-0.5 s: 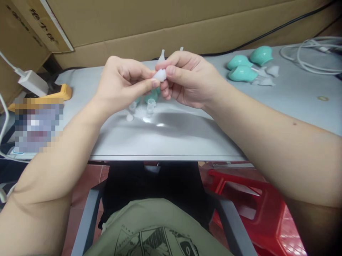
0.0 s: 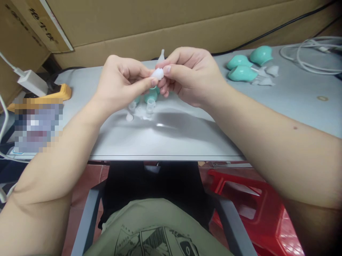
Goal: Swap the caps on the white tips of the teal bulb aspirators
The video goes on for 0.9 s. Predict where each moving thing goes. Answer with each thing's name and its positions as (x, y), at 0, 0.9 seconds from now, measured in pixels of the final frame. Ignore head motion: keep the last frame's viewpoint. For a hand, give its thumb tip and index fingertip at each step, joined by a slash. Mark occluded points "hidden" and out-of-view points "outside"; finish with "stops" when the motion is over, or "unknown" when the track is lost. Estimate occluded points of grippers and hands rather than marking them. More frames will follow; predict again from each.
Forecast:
left hand: (168, 84)/(158, 89) (167, 80)/(155, 81)
right hand: (152, 68)/(163, 70) (153, 79)/(167, 74)

